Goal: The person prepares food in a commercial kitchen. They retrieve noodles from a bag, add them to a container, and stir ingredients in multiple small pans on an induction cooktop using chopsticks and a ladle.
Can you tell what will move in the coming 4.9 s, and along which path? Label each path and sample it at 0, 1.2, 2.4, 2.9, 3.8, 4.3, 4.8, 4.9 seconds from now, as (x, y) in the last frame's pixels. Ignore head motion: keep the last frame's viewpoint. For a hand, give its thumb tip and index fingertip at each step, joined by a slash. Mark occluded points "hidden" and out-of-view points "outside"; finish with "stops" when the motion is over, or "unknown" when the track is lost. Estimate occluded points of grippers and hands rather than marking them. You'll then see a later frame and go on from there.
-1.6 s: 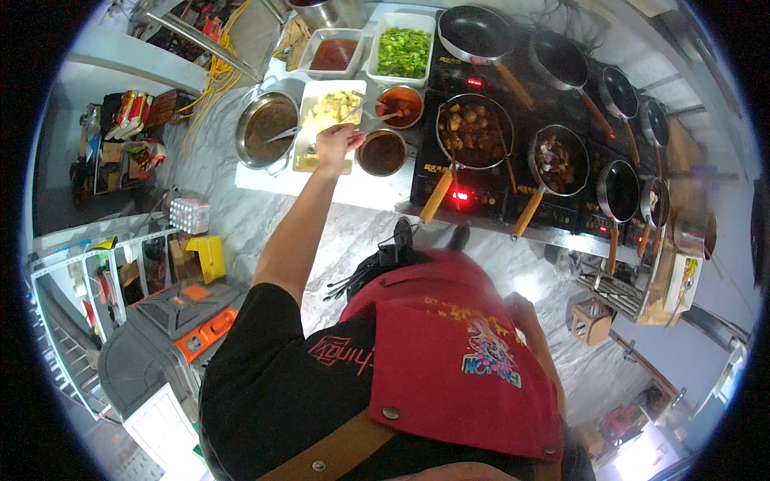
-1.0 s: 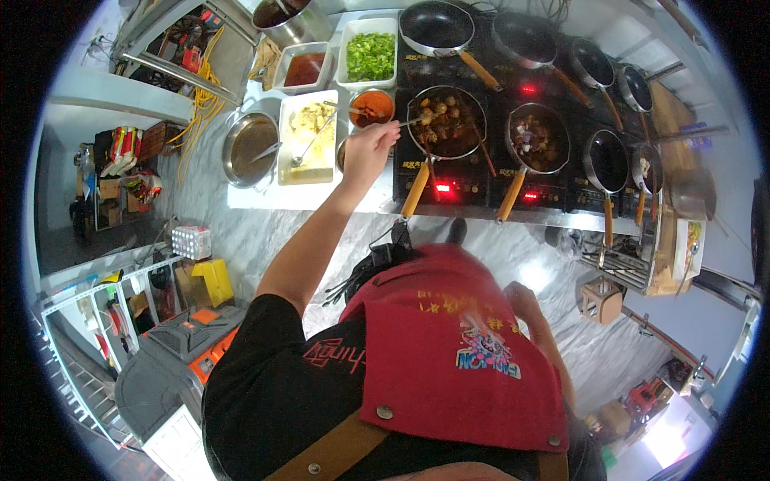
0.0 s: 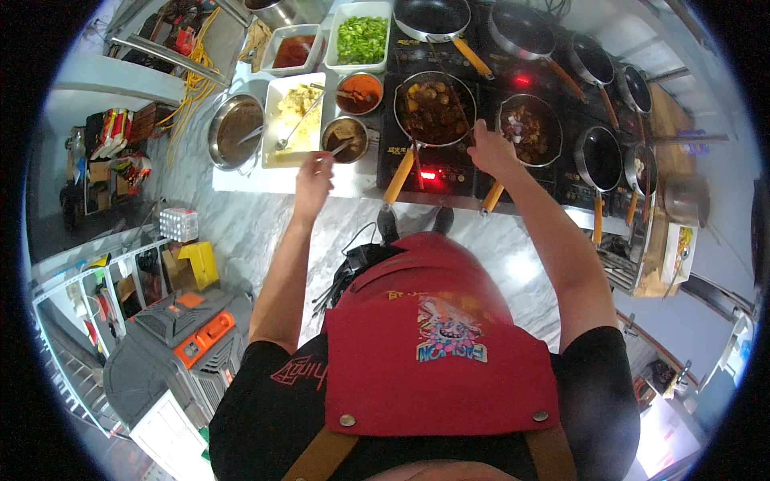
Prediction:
pair of long brown chopsticks: (463, 113) (434, 113) (488, 124) (485, 123) (500, 126) (490, 131) (494, 100) (479, 97)
left hand: (330, 160)/(330, 159) (410, 182)/(397, 176) (403, 178)/(392, 172) stops
right hand: (475, 147)/(480, 125) (436, 158)/(439, 153) (512, 119)/(510, 118) (494, 128)/(494, 126) (519, 112)/(510, 118) (502, 118)/(501, 127) (508, 88)/(507, 96) (491, 89)/(494, 97)

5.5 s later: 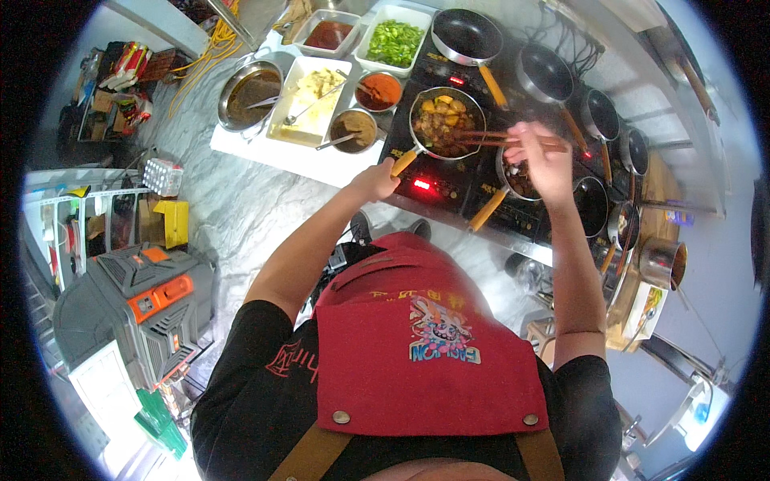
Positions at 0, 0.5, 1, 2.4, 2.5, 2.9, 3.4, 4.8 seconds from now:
pair of long brown chopsticks: (505, 139) (497, 138) (503, 127) (487, 141) (483, 132) (517, 143) (522, 150) (505, 136)
left hand: (399, 180)/(389, 172) (399, 180)/(389, 172) (398, 179)/(388, 172) (400, 177)/(391, 170) (403, 173)/(393, 163) (397, 167)/(393, 156) (393, 169)/(387, 159) (399, 169)/(390, 162)
right hand: (517, 126)/(508, 135) (520, 129)/(515, 139) (525, 112)/(518, 121) (501, 129)/(497, 136) (499, 128)/(498, 134) (549, 140)/(541, 140) (552, 148)/(544, 146) (521, 130)/(517, 135)

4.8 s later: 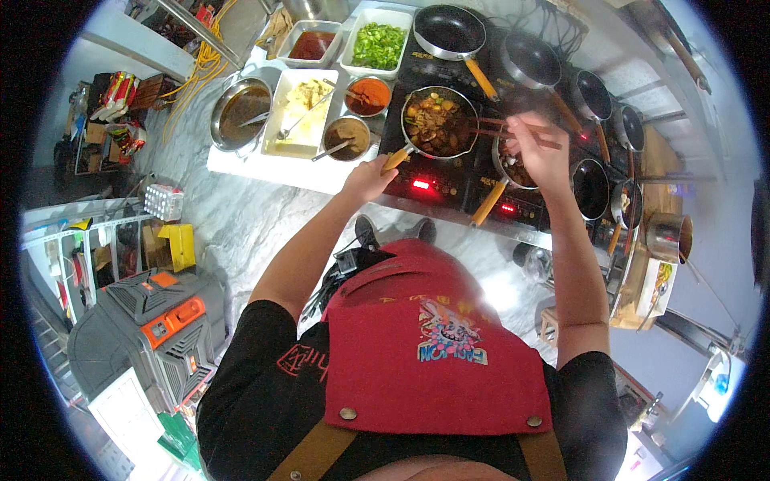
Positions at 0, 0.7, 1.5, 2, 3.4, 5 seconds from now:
pair of long brown chopsticks: (498, 127) (494, 129) (529, 149) (476, 127) (409, 148) (409, 148)
pair of long brown chopsticks: hidden hidden hidden hidden (634, 197) (646, 235)
left hand: (396, 171)/(387, 165) (395, 172)/(385, 163) (390, 170)/(384, 160) (388, 173)/(381, 167) (403, 334)/(392, 323) (434, 327)/(428, 321)
right hand: (512, 120)/(508, 125) (506, 120)/(503, 126) (562, 158)/(553, 156) (493, 169)/(497, 151) (629, 218)/(627, 212) (645, 243)/(647, 236)

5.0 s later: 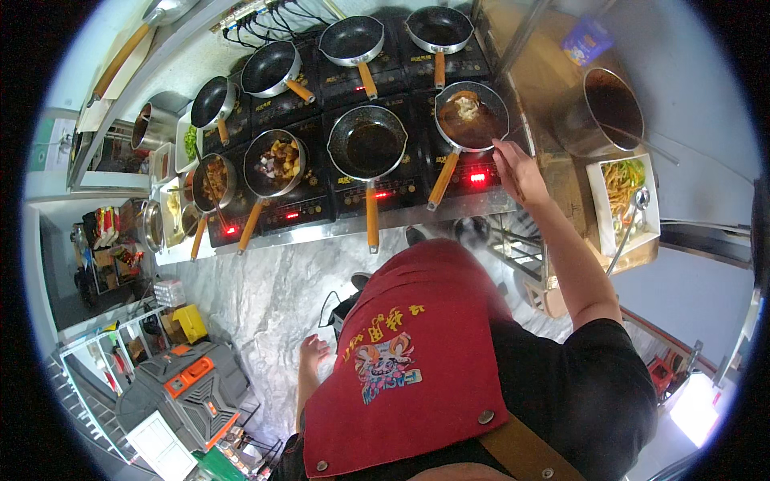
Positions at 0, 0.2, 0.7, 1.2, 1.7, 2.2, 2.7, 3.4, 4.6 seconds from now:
pair of long brown chopsticks: (493, 142) (517, 142) (522, 149) (529, 143) (541, 143) (534, 143) (529, 136) (523, 128) (511, 126)
left hand: (317, 339)/(317, 334) (314, 329)/(313, 323) (318, 331)/(318, 326) (316, 330)/(316, 324) (316, 325)/(315, 320) (318, 330)/(318, 324) (317, 326)/(317, 320) (319, 327)/(320, 322) (322, 325)/(323, 319)
right hand: (499, 154)/(497, 142) (526, 138)/(517, 134) (523, 151)/(518, 145) (544, 136)/(534, 137) (545, 132)/(538, 131) (533, 128)/(528, 130) (537, 124)/(533, 126) (525, 116)/(522, 118) (509, 113)/(506, 116)

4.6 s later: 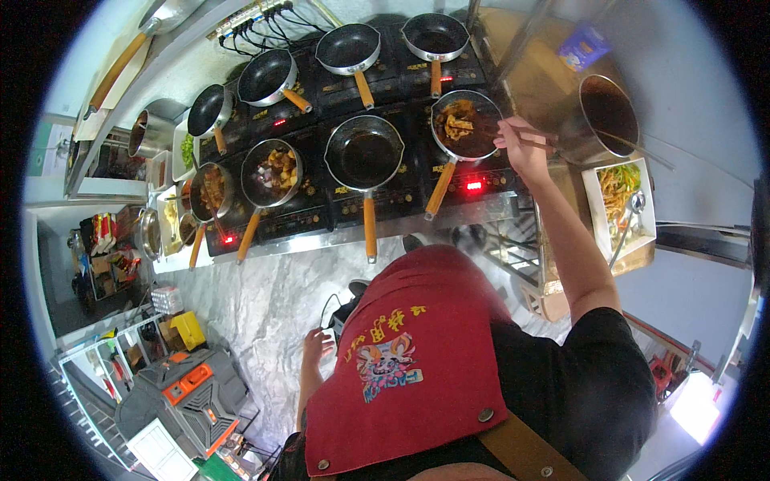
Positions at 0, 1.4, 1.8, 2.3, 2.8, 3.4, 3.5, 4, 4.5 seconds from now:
pair of long brown chopsticks: (215, 218) (215, 218) (215, 218) (215, 218) (215, 218) (215, 218) (215, 218) (215, 218) (173, 200)
pair of long brown chopsticks: (508, 135) (531, 139) (519, 146) (561, 154) (507, 131) hidden hidden hidden hidden
left hand: (321, 332)/(322, 327) (327, 330)/(328, 324) (325, 325)/(325, 318) (327, 327)/(328, 322) (321, 324)/(319, 317) (260, 271)/(251, 251) (265, 259)/(254, 235) (197, 266)/(193, 260) (253, 259)/(248, 235)
right hand: (506, 122)/(503, 126) (529, 126)/(525, 128) (517, 133)/(513, 136) (549, 137)/(544, 141) (498, 143)/(485, 132) (459, 138)/(439, 123) (412, 154)/(390, 143) (212, 219)/(209, 220) (177, 220)/(174, 219)

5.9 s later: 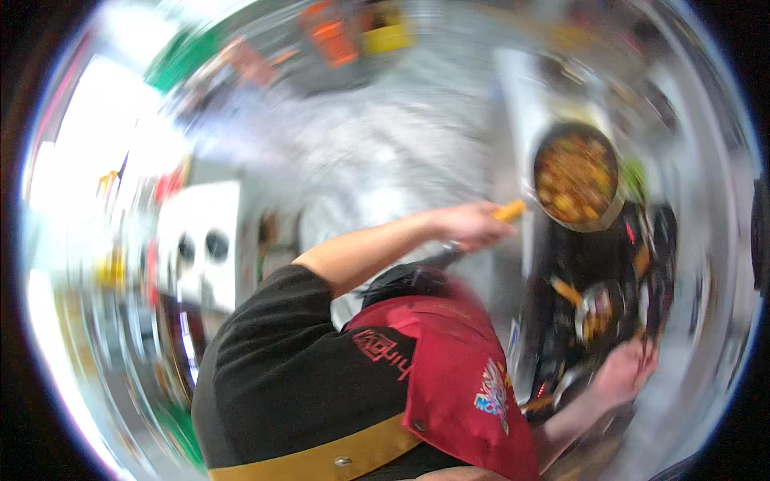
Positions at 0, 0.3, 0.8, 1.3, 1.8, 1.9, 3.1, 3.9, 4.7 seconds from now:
steel saucepan with wooden handle: (577, 176) (364, 210) (196, 343) (176, 342) (168, 295) (172, 285) (184, 263) (181, 264) (177, 267)
pair of long brown chopsticks: (650, 307) (540, 171) (219, 234) (171, 246) (183, 240) (185, 244) (184, 242) (178, 240) (174, 247)
left hand: (513, 232)/(498, 234) (356, 311)/(351, 311) (227, 386)/(229, 390) (194, 365)/(197, 368) (181, 313)/(183, 318) (183, 305)/(184, 309) (192, 287)/(193, 291) (190, 291)/(190, 295) (187, 293)/(188, 297)
right hand: (655, 364)/(652, 359) (601, 245)/(588, 245) (224, 234)/(223, 236) (165, 235)/(169, 236) (176, 233)/(178, 234) (177, 237)/(179, 239) (176, 238)/(177, 239) (169, 235)/(171, 236) (167, 240)/(170, 242)

